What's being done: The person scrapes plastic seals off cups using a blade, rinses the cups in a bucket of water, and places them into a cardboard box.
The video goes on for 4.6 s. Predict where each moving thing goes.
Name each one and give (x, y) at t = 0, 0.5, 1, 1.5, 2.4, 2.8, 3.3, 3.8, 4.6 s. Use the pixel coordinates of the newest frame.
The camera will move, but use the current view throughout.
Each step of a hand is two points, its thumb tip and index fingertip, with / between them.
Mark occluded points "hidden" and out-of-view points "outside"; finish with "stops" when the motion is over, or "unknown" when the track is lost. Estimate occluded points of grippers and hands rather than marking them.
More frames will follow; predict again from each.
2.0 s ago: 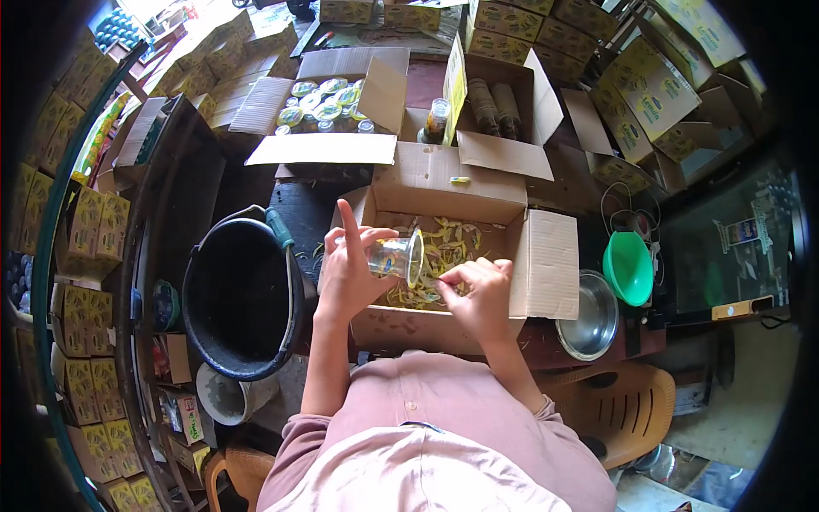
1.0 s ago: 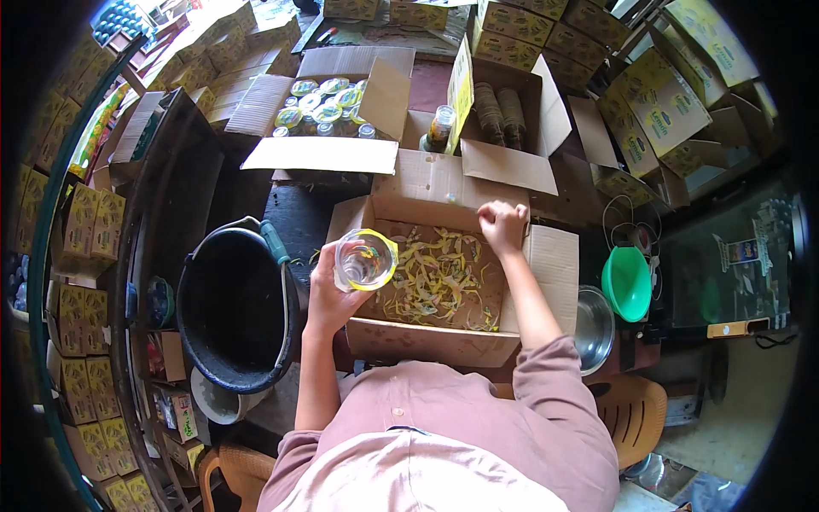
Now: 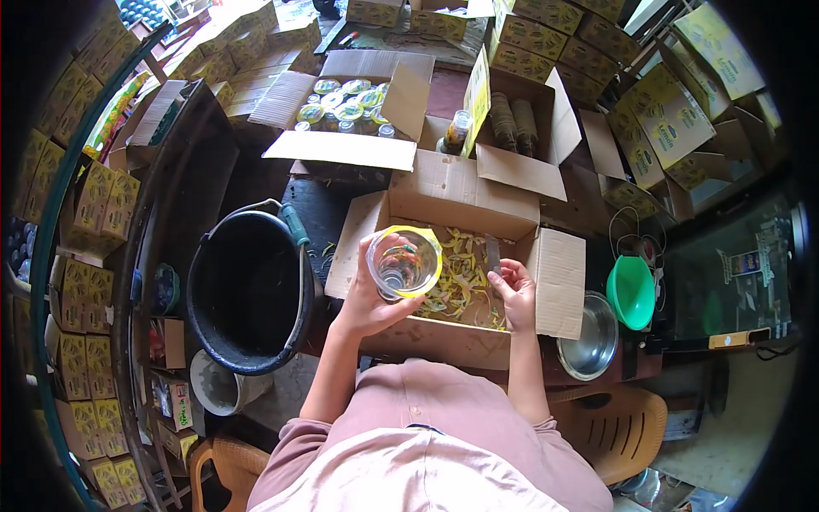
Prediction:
clear plastic cup with yellow rim: (403, 264) (405, 272) (402, 269) (410, 277) (420, 277) (419, 272) (428, 273) (416, 266) (410, 261)
metal blade: (493, 255) (488, 245) (439, 297) (427, 294) (437, 288) (436, 282) (444, 277) (458, 263) (473, 252)
left hand: (420, 298)/(394, 236) (434, 290)/(395, 245) (428, 281)/(378, 257) (436, 290)/(387, 262) (434, 297)/(404, 257) (436, 294)/(401, 251) (445, 300)/(410, 249) (433, 288)/(394, 240) (434, 289)/(388, 225)
right hand: (488, 274)/(493, 266) (485, 264)/(492, 262) (481, 313)/(467, 307) (473, 309)/(459, 305) (467, 303)/(456, 295) (476, 297)/(464, 290) (472, 292)/(463, 285) (491, 277)/(483, 272) (470, 274)/(482, 265)

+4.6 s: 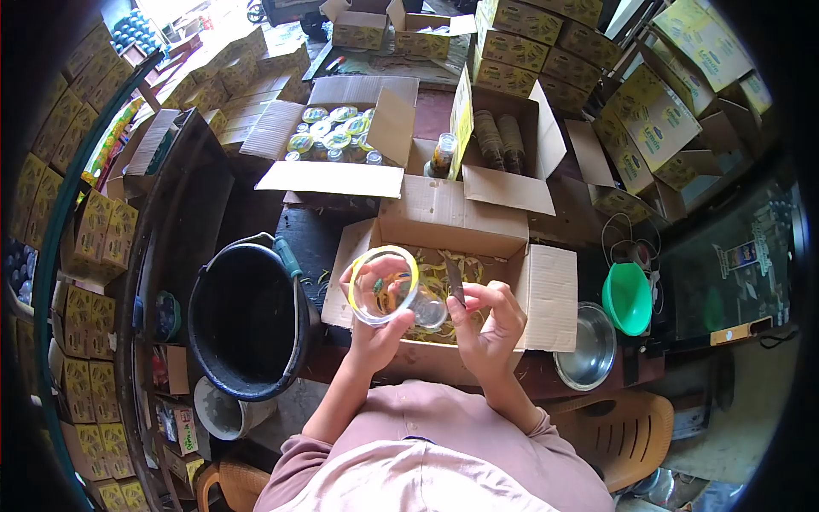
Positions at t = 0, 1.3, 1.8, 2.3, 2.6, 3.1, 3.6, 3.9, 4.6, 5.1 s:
clear plastic cup with yellow rim: (394, 292) (411, 289) (409, 287) (422, 300) (405, 282) (408, 282) (411, 287) (412, 287) (414, 297) (422, 305)
metal blade: (454, 279) (446, 270) (449, 275) (448, 266) (466, 262) (450, 280) (449, 280) (451, 283) (456, 290) (455, 283)
left hand: (418, 317)/(372, 258) (437, 319)/(409, 263) (432, 318)/(408, 264) (436, 330)/(426, 279) (426, 317)/(403, 256) (430, 311)/(397, 250) (432, 318)/(406, 258) (430, 320)/(407, 261) (432, 329)/(407, 267) (430, 338)/(421, 277)
right hand: (452, 301)/(463, 291) (449, 282)/(452, 270) (451, 290)/(457, 279) (453, 288)/(457, 275) (463, 287)/(471, 274) (451, 296)/(457, 284) (450, 292)/(455, 286) (452, 296)/(457, 288) (451, 308)/(460, 298) (454, 301)/(459, 290)

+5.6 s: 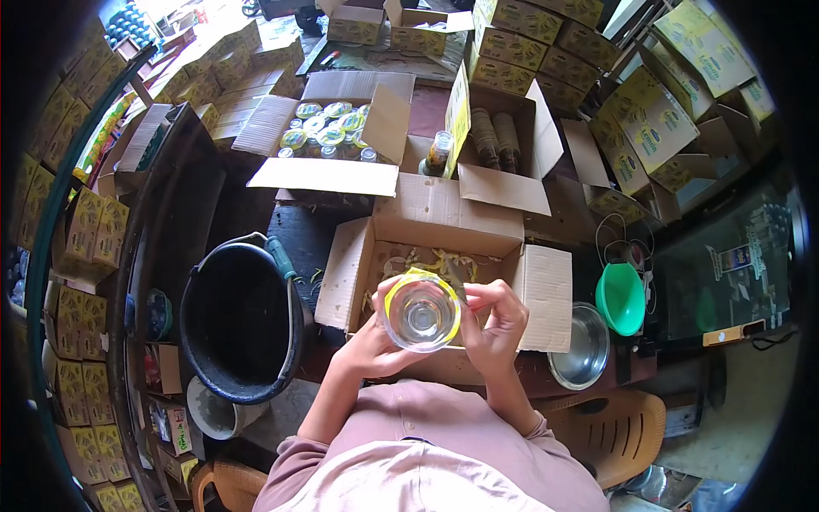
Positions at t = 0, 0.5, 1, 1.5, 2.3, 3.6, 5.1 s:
metal blade: (456, 284) (454, 306) (455, 299) (449, 306) (450, 296) (455, 289) (458, 300)
left hand: (430, 351)/(428, 293) (423, 345)/(415, 280) (427, 350)/(421, 288) (426, 349)/(406, 271) (423, 355)/(420, 285) (433, 340)/(413, 280) (439, 342)/(429, 285)
right hand: (458, 300)/(464, 290) (451, 319)/(461, 312) (452, 313)/(459, 303) (447, 318)/(455, 312) (451, 315)/(457, 306) (456, 310)/(463, 302) (459, 316)/(461, 308)

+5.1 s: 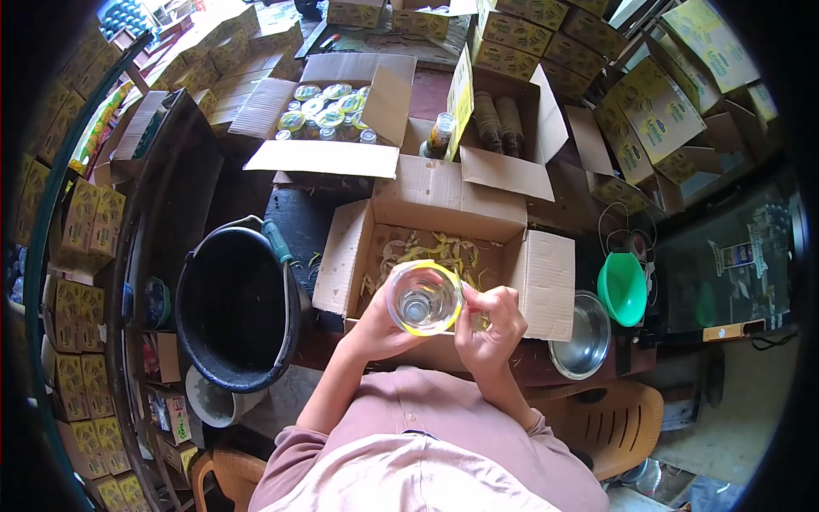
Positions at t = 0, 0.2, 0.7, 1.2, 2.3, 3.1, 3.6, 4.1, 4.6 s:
left hand: (440, 329)/(430, 269) (438, 331)/(429, 265) (436, 333)/(431, 260) (440, 342)/(430, 256) (426, 323)/(406, 246) (434, 331)/(407, 256) (434, 332)/(407, 247) (439, 335)/(411, 258) (436, 329)/(407, 253)

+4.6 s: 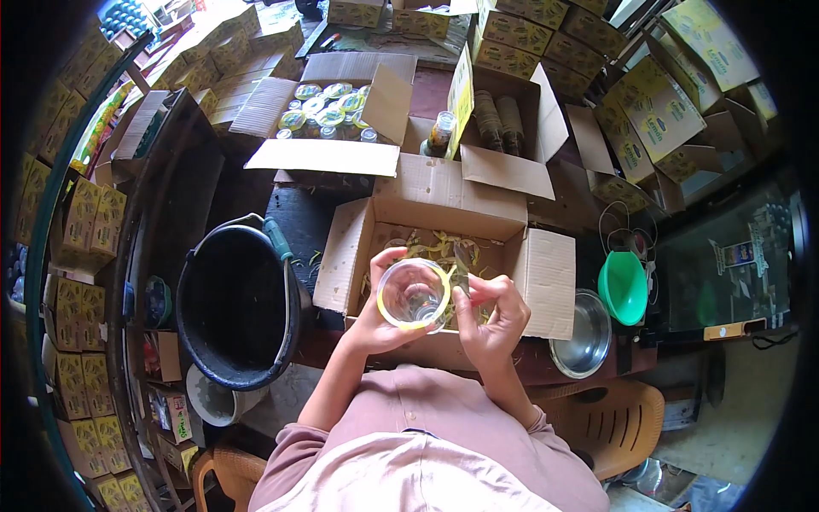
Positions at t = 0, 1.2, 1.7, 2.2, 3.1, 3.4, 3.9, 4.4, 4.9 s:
metal blade: (461, 268) (449, 280) (451, 286) (451, 284) (452, 287) (454, 272) (452, 289) (454, 286) (449, 281)
right hand: (458, 294)/(465, 284) (453, 295)/(456, 290) (452, 301)/(461, 292) (448, 305)/(458, 296) (453, 300)/(459, 295) (454, 299)/(460, 287) (455, 306)/(462, 301) (452, 303)/(461, 298) (451, 303)/(457, 294)

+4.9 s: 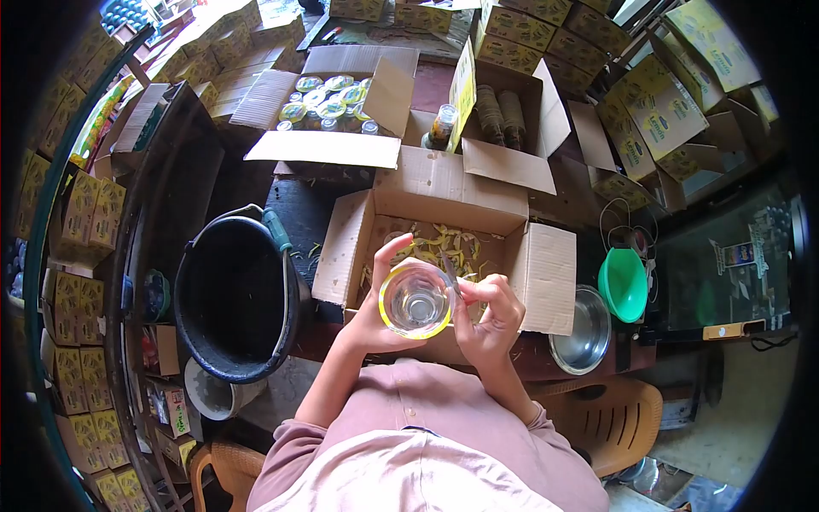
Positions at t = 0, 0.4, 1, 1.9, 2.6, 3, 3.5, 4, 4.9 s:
clear plastic cup with yellow rim: (416, 301) (421, 308) (418, 276) (420, 279) (410, 281) (409, 281) (406, 252) (418, 270) (415, 275)
metal blade: (450, 273) (445, 273) (451, 271) (454, 276) (466, 270) (450, 268) (478, 254) (457, 269) (472, 246)
left hand: (436, 334)/(407, 232) (430, 344)/(419, 239) (420, 301)/(398, 229) (442, 312)/(420, 237) (422, 306)/(418, 251) (417, 308)/(417, 259) (434, 274)/(380, 209) (448, 298)/(406, 229) (433, 288)/(409, 228)
right hand: (451, 295)/(458, 286) (450, 292)/(454, 282) (450, 287)/(459, 278) (458, 283)/(462, 276) (473, 280)/(472, 267) (480, 285)/(467, 275) (476, 278)/(485, 267) (453, 285)/(464, 273) (470, 272)/(477, 259)

